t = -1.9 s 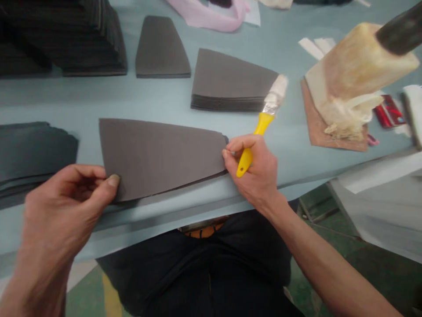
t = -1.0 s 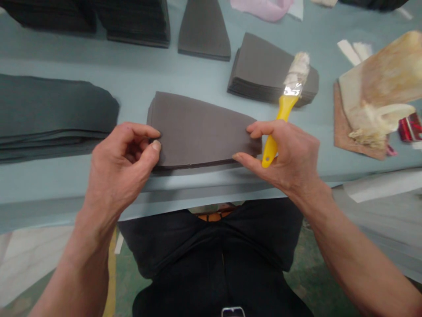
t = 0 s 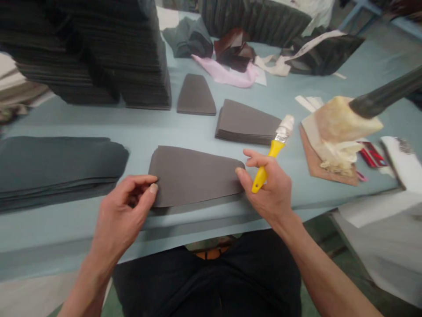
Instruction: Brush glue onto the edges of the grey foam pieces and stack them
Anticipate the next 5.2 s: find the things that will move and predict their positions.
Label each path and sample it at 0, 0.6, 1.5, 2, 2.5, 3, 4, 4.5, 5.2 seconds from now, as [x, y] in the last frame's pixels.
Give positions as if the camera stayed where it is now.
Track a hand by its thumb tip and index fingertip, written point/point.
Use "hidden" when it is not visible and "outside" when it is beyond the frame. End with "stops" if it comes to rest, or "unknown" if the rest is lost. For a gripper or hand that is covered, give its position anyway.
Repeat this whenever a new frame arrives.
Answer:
yellow-handled glue brush: [275, 150] [292, 164] [222, 155] [226, 155] [226, 153] [230, 150] [268, 171] [262, 171] [255, 174]
left hand: [156, 186]/[156, 181] [211, 194]/[219, 160] [200, 179]/[199, 156] [195, 175]/[185, 151] [193, 172]/[179, 148] [207, 172]/[202, 151] [173, 201]/[145, 166] [174, 210]/[147, 175] [189, 212]/[149, 176]
right hand: [238, 170]/[246, 167] [258, 176]/[262, 175] [209, 175]/[198, 168] [209, 173]/[204, 166] [210, 173]/[203, 164] [219, 171]/[205, 160] [234, 193]/[249, 178] [229, 191]/[244, 180] [220, 195]/[242, 182]

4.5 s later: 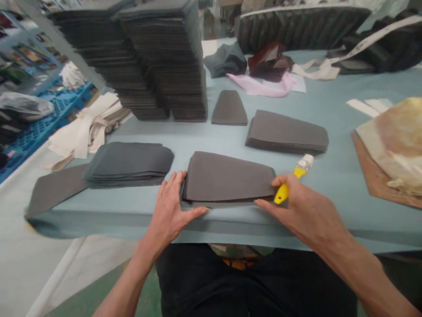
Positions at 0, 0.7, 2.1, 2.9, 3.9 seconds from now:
yellow-handled glue brush: [294, 179] [285, 181] [279, 184] [295, 157] [276, 156]
left hand: [204, 205]/[184, 172] [216, 208]/[185, 173] [201, 192]/[182, 170] unknown
right hand: [256, 196]/[273, 186] [246, 197]/[271, 188] [242, 203]/[257, 188] [258, 177]/[271, 167] [244, 178]/[256, 166]

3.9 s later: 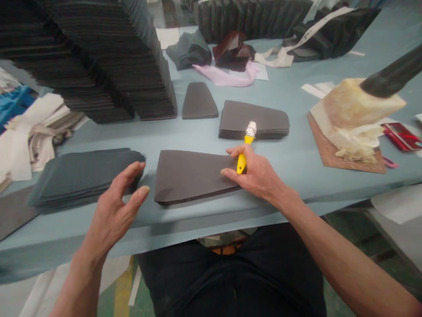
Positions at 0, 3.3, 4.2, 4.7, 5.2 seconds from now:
yellow-handled glue brush: [247, 145] [299, 117] [302, 115] [397, 125] outside
right hand: [221, 170]/[231, 157] [343, 94]/[303, 115] [332, 91]/[308, 116] outside/[403, 126] outside

